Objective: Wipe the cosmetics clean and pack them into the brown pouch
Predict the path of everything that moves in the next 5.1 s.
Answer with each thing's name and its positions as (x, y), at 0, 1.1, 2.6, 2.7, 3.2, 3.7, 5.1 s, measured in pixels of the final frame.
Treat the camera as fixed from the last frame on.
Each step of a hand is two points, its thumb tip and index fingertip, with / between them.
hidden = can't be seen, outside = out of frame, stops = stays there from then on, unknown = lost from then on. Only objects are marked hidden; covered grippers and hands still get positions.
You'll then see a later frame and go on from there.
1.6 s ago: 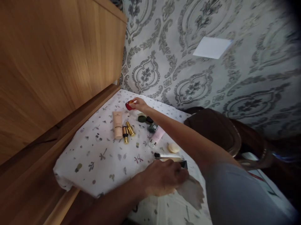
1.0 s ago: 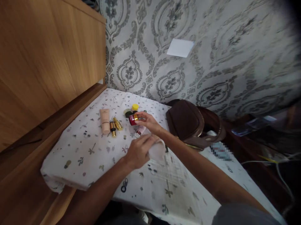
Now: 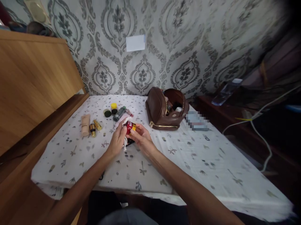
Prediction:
red jar with gold lid: (130, 128) (134, 128) (128, 130) (128, 129) (134, 129) (137, 126) (134, 134)
white wiping cloth: (124, 134) (126, 127) (121, 142) (122, 142) (126, 142) (128, 141) (128, 128)
left hand: (126, 126)/(129, 122) (130, 126)/(128, 125) (121, 120)/(130, 121) (122, 120)/(131, 123) (131, 122)/(133, 131) (133, 125)/(132, 134) (131, 126)/(132, 127)
right hand: (131, 131)/(133, 127) (136, 128)/(138, 129) (131, 134)/(132, 128) (129, 134)/(133, 127) (132, 132)/(134, 123) (134, 131)/(143, 118) (132, 136)/(135, 122)

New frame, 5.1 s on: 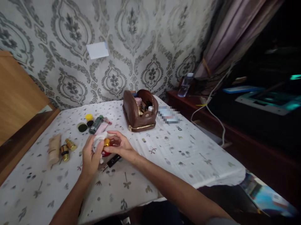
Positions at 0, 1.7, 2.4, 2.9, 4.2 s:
red jar with gold lid: (107, 147) (146, 94) (120, 127) (118, 135) (120, 136)
white wiping cloth: (99, 141) (103, 145) (114, 148) (115, 154) (117, 153)
left hand: (102, 139)/(104, 139) (107, 137)/(104, 146) (103, 122)/(115, 124) (107, 134)/(118, 133) (112, 131)/(122, 138)
right hand: (104, 150)/(107, 133) (143, 97)/(147, 92) (117, 140)/(118, 120) (118, 142)/(119, 127) (118, 146)/(118, 126)

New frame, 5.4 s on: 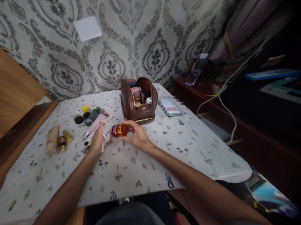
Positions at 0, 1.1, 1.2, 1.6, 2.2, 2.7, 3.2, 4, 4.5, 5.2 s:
red jar with gold lid: (120, 130) (120, 142) (120, 142) (122, 143) (120, 137) (118, 144) (118, 147) (118, 151) (121, 136) (140, 81)
white wiping cloth: (106, 135) (112, 143) (116, 137) (118, 141) (115, 145) (115, 139) (111, 143) (110, 150) (110, 149) (109, 148)
left hand: (102, 121)/(109, 126) (114, 134)/(115, 141) (115, 136)/(118, 138) (115, 147)/(121, 140) (114, 150)/(122, 145) (113, 138)/(117, 138) (114, 138)/(111, 145) (112, 145)/(116, 145) unknown
right hand: (118, 137)/(121, 125) (121, 151)/(119, 138) (120, 150)/(119, 137) (121, 149)/(117, 133) (122, 145)/(120, 133) (118, 150)/(118, 137) (119, 156)/(118, 142) (120, 161)/(117, 147) (119, 146)/(121, 130) (138, 87)/(143, 77)

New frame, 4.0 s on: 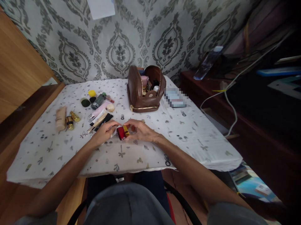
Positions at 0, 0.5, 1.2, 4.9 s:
red jar with gold lid: (124, 132) (128, 118) (151, 67) hidden
white wiping cloth: (116, 131) (116, 129) (116, 128) (121, 134)
right hand: (125, 140)/(123, 129) (126, 126)/(128, 113) (148, 73)/(154, 63) (144, 81)/(144, 77)

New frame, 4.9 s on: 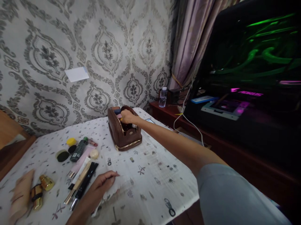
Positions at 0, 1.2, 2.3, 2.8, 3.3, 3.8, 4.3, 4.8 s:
white wiping cloth: (108, 191) hidden hidden (65, 159) (82, 185) (95, 177) (66, 189) (50, 177)
dark green bottle: (79, 150) (79, 150) (79, 150) (76, 150) (96, 173) (99, 171) (83, 181) (80, 172)
left hand: (113, 176)/(117, 175) (79, 166)/(81, 164) (83, 152)/(76, 159) (70, 163)/(62, 161) (88, 187)/(87, 180) (104, 179)/(96, 171) (80, 180)/(78, 177) (63, 164)/(66, 174)
right hand: (121, 120)/(121, 117) (102, 171)/(97, 171) (101, 173)/(97, 172) (100, 168)/(97, 166) (101, 162)/(104, 166) (98, 168)/(101, 169) (108, 165)/(101, 165) (102, 168)/(102, 167)

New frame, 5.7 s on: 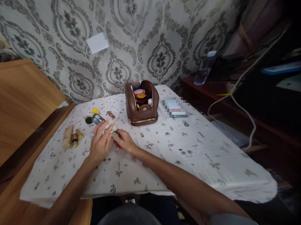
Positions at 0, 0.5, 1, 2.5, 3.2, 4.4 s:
dark green bottle: (103, 124) (97, 153) (102, 143) (94, 146) (101, 148) (93, 156)
pink tube: (101, 125) (101, 125) (98, 124) (92, 124) stops
black cosmetic tube: (103, 139) (103, 139) (99, 128) (96, 132) stops
slim beige-gold tube: (98, 139) (98, 139) (98, 127) (93, 130) stops
left hand: (109, 135)/(113, 126) (89, 150)/(95, 149) (91, 136)/(99, 133) (107, 140)/(109, 142) (92, 142)/(94, 147) (106, 147)/(105, 149)
right hand: (109, 134)/(113, 138) (105, 153)/(110, 154) (109, 144)/(111, 142) (113, 147)/(112, 146) (110, 149)/(110, 146) (109, 153)/(109, 153)

